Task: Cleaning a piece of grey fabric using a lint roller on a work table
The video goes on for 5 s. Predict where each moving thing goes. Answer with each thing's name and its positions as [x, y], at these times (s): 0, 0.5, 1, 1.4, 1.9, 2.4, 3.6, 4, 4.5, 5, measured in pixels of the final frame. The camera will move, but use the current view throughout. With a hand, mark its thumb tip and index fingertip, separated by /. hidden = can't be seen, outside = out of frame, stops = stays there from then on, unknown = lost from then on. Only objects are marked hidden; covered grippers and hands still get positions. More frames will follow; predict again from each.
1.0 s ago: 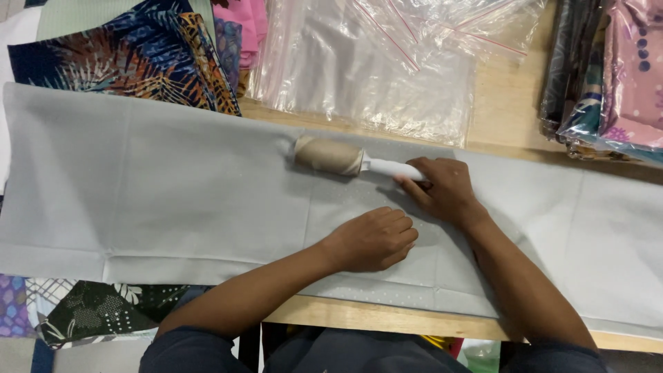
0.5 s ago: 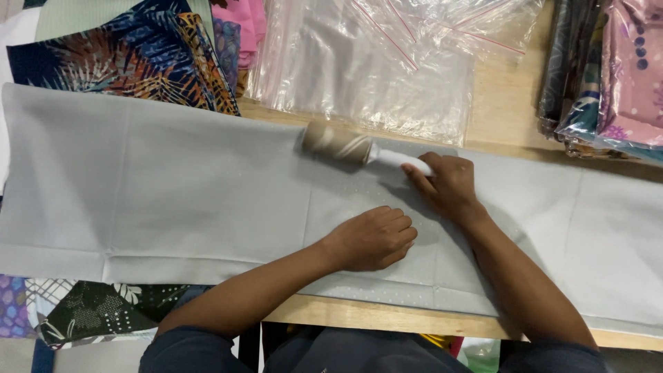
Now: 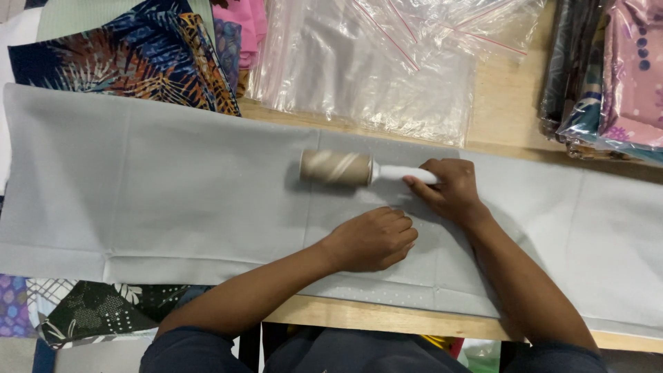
lint roller with white handle: [365, 171] [361, 162] [372, 137] [361, 153] [371, 146] [382, 168] [421, 160] [420, 166] [421, 137] [422, 146]
right hand: [406, 177]/[420, 178] [403, 172]/[417, 170] [410, 163]/[421, 158] [404, 170]/[416, 160] [409, 162]/[419, 168] [441, 149]/[445, 181] [480, 133]/[477, 164] [479, 130]/[475, 164] stops

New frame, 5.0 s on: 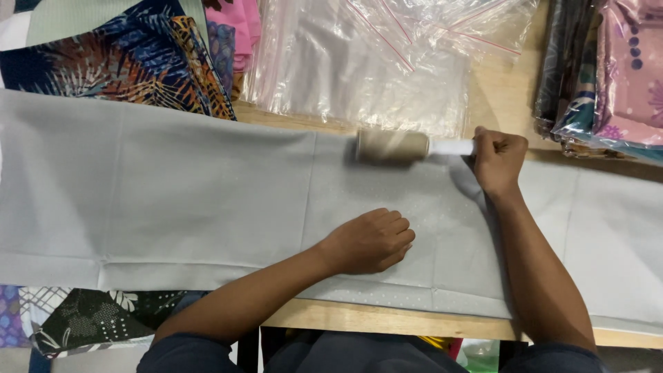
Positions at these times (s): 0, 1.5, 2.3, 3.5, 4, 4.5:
lint roller with white handle: [420, 147] [420, 133] [421, 123] [441, 75] stops
long grey fabric: [329, 214] [329, 214] [329, 214] [329, 214] [349, 217] [347, 227]
left hand: [408, 247]/[395, 244] [408, 246]/[395, 245] [408, 248]/[396, 247] [304, 144]/[307, 130] [258, 157]/[259, 127] [226, 159]/[227, 153]
right hand: [480, 129]/[476, 163] [489, 126]/[477, 157] [495, 122]/[475, 147] [509, 177]/[502, 143] [518, 198]/[528, 171] [589, 213]/[587, 179]

